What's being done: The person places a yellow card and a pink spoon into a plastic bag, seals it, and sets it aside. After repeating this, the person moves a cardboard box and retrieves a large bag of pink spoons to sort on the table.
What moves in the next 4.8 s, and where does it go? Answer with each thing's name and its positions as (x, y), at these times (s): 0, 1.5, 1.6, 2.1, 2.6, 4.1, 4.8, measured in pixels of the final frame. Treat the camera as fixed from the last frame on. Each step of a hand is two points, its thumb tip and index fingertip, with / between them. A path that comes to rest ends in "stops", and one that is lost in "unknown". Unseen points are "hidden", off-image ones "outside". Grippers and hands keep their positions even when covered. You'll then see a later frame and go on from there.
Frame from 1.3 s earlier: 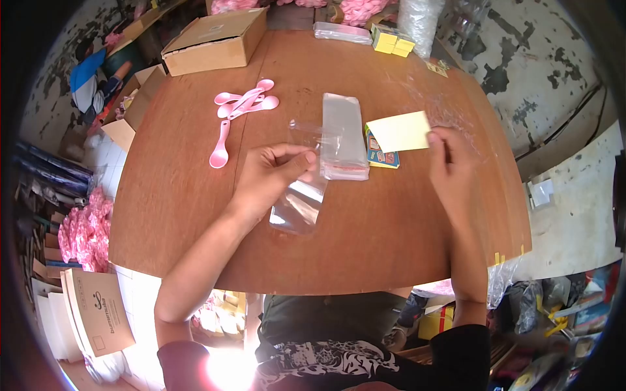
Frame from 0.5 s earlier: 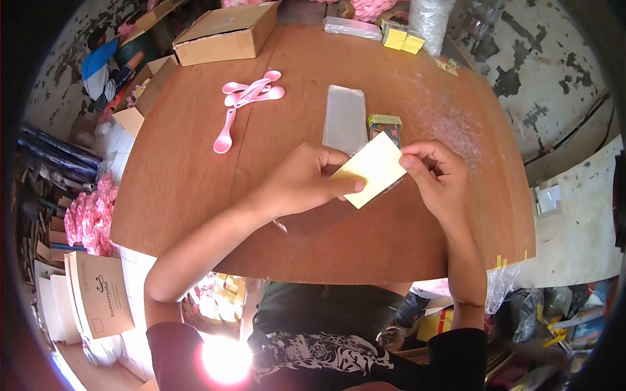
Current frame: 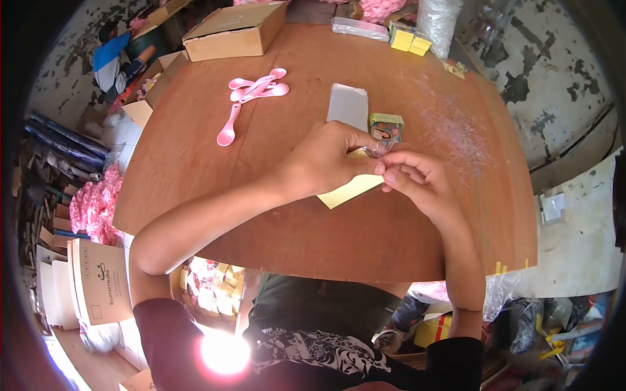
clear plastic bag: (354, 181) (299, 205) (297, 205) (299, 217) (305, 213) (331, 204) (329, 202)
yellow card: (350, 188) (277, 227) (276, 227) (285, 230) (292, 224) (322, 219) (319, 217)
pink plastic spoon: (230, 126) (264, 144) (274, 134) (388, 148) (358, 177) (367, 148) (347, 156)
left hand: (380, 166)/(381, 152) (304, 211)/(323, 175) (302, 211)/(321, 179) (314, 218)/(332, 193) (322, 207)/(335, 185) (347, 176)/(357, 163) (337, 161)/(350, 164)
right hand: (388, 171)/(379, 160) (250, 132)/(254, 119) (266, 126)/(267, 108) (395, 128)/(399, 110) (366, 160)/(373, 136) (378, 139)/(400, 115) (361, 150)/(381, 120)

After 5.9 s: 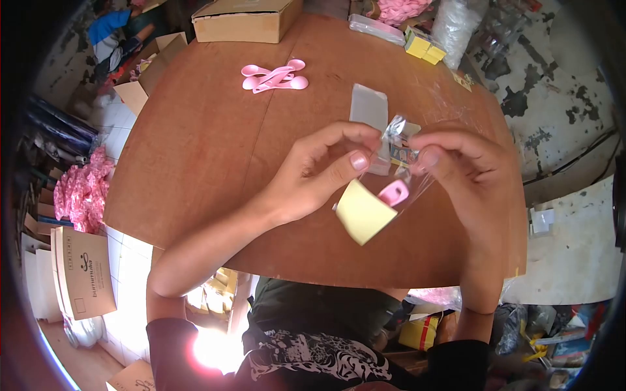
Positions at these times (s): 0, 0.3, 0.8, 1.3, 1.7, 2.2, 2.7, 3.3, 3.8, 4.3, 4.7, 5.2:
clear plastic bag: (381, 186) (360, 214) (359, 231) (385, 219) (373, 199) (412, 152) (369, 194) (363, 197) (359, 196) (355, 192) (340, 274) hidden
yellow card: (365, 212) (350, 239) (351, 250) (376, 240) (363, 217) (363, 217) (362, 218) (362, 206) (357, 203) (352, 198) (335, 283) hidden
pink plastic spoon: (390, 195) (373, 211) (373, 219) (394, 217) (384, 192) (382, 189) (380, 185) (380, 178) (377, 175) (374, 172) (366, 256) hidden
left hand: (363, 151)/(372, 132) (371, 168)/(382, 164) (367, 200)/(386, 176) (371, 200)/(391, 176) (366, 177)/(377, 148) (376, 187)/(364, 109) (374, 198)/(378, 161) (356, 156)/(360, 154) (345, 158)/(359, 157) (351, 158)/(356, 151) (335, 279)/(351, 246) (240, 294)/(237, 279)
right hand: (425, 151)/(416, 139) (389, 168)/(386, 156) (389, 182)/(394, 175) (489, 151)/(487, 150) (448, 141)/(451, 127) (439, 156)/(439, 148) (400, 166)/(389, 164) (393, 171)/(387, 164) (392, 174)/(384, 172) (381, 183)/(381, 168) (398, 194)/(396, 175) (370, 180)/(375, 153)

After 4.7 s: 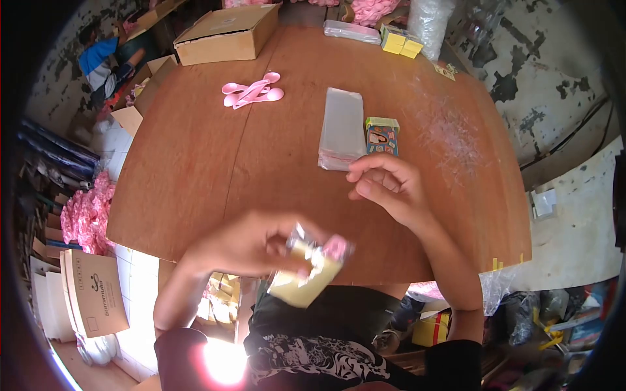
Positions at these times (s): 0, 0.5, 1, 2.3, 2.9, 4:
clear plastic bag: hidden hidden (341, 126) (308, 146) (328, 190) (342, 190)
yellow card: hidden (382, 139) (382, 139) (382, 139) (381, 138) (345, 180)
left hand: (304, 272)/(318, 240) (235, 297)/(232, 284) (315, 180)/(329, 168) (306, 151)/(308, 138) (325, 175)/(327, 176) (354, 171)/(354, 167)
right hand: (360, 186)/(356, 167) (341, 177)/(346, 151) (344, 173)/(348, 147) (390, 159)/(392, 150) (424, 138)/(412, 137) (380, 169)/(375, 161)

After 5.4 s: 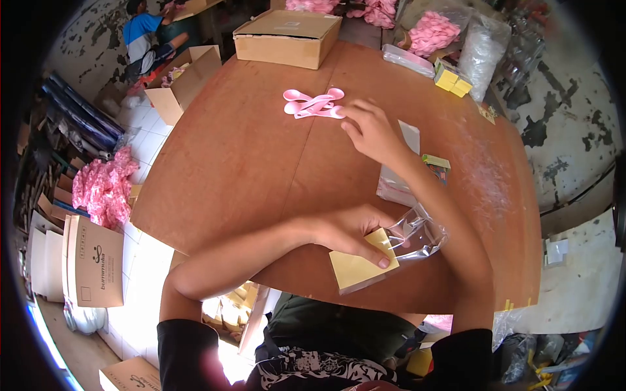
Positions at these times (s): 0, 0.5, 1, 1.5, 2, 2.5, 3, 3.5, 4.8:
clear plastic bag: (391, 249) (389, 242) (373, 213) (375, 228) (379, 230) (386, 227) (390, 233) (389, 234) (379, 233)
yellow card: (362, 261) (361, 256) (356, 227) (359, 234) (360, 240) (367, 235) (372, 242) (373, 247) (363, 255)
pink plastic spoon: (306, 105) (309, 103) (453, 158) (451, 197) (427, 253) (443, 227) (447, 198) (412, 219) (394, 235)
left hand: (389, 266)/(406, 248) (387, 260)/(405, 241) (384, 219)/(386, 195) (384, 233)/(390, 210) (386, 238)/(396, 213) (387, 235)/(394, 213) (393, 245)/(409, 218) (392, 245)/(401, 216) (393, 203)/(397, 195)
right hand: (347, 121)/(344, 115) (334, 103)/(324, 97) (485, 162)/(484, 150) (483, 179)/(480, 168) (433, 221)/(427, 210) (459, 196)/(461, 177) (479, 186)/(483, 179) (436, 203)/(442, 191) (421, 200)/(426, 186)

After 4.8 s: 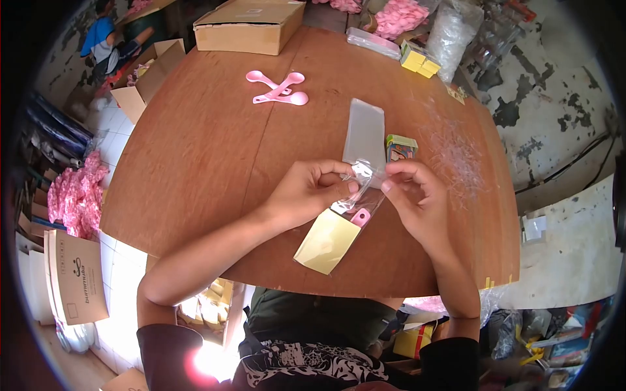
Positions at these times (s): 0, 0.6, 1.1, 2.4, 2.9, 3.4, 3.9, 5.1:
clear plastic bag: (342, 217) (335, 250) (360, 230) (357, 203) (351, 218) (349, 221) (352, 216) hidden
yellow card: (328, 241) (320, 266) (338, 253) (351, 225) (348, 226) (346, 229) (348, 225) hidden
pink plastic spoon: (359, 219) (350, 240) (370, 237) (372, 197) (371, 199) (370, 202) (372, 197) hidden
left hand: (354, 185)/(359, 177) (348, 223)/(365, 204) (358, 206)/(368, 186) (351, 181)/(354, 167) (346, 180)/(351, 177) (335, 187)/(347, 187) (344, 200)/(347, 183) (366, 315)/(385, 297)
right hand: (385, 180)/(389, 165) (374, 204)/(377, 202) (435, 184)/(435, 184) (378, 191)/(373, 186) (382, 196)/(375, 190) (384, 199)/(376, 196) (373, 206)/(376, 197) (376, 194)/(379, 167)

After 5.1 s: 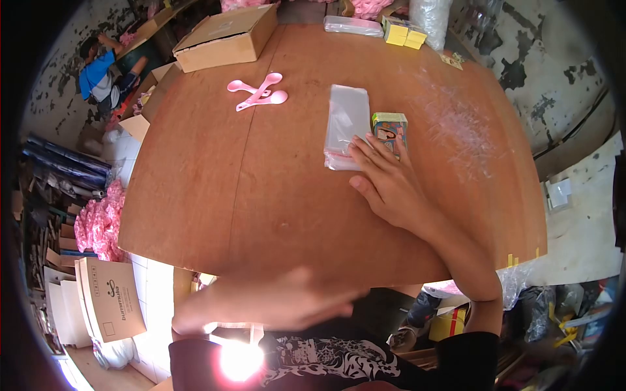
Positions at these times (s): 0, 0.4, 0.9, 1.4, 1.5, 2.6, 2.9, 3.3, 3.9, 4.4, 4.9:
clear plastic bag: (347, 125) (352, 176) (320, 164) (336, 204) (338, 205) (359, 191) (352, 196) (337, 202) (314, 224) (314, 204) (322, 197)
yellow card: (390, 134) (390, 134) (390, 134) (373, 144) (371, 147) (350, 188) (336, 204) (319, 216) (280, 234) (288, 219) (299, 213)
pink plastic spoon: (263, 88) (263, 88) (263, 88) (263, 88) (263, 88) (263, 88) (263, 88) (263, 88) (254, 92) (306, 88) (377, 134)
left hand: (340, 307)/(360, 288) (339, 180)/(340, 177) (326, 161)/(331, 152) (340, 184)/(341, 183) (341, 185)/(344, 185) (381, 160)/(374, 157) (387, 157)/(382, 169) (365, 203)/(373, 179) (303, 242)/(316, 228) (312, 217)/(325, 197) (326, 206)/(334, 177)
right hand: (356, 177)/(357, 148) (381, 170)/(370, 154) (400, 151)/(399, 140) (411, 143)/(403, 137) (407, 144)/(401, 138) (388, 171)/(376, 158) (379, 189)/(369, 179) (371, 189)/(358, 181) (253, 98)/(245, 94) (298, 72)/(291, 65) (397, 106)/(386, 101)

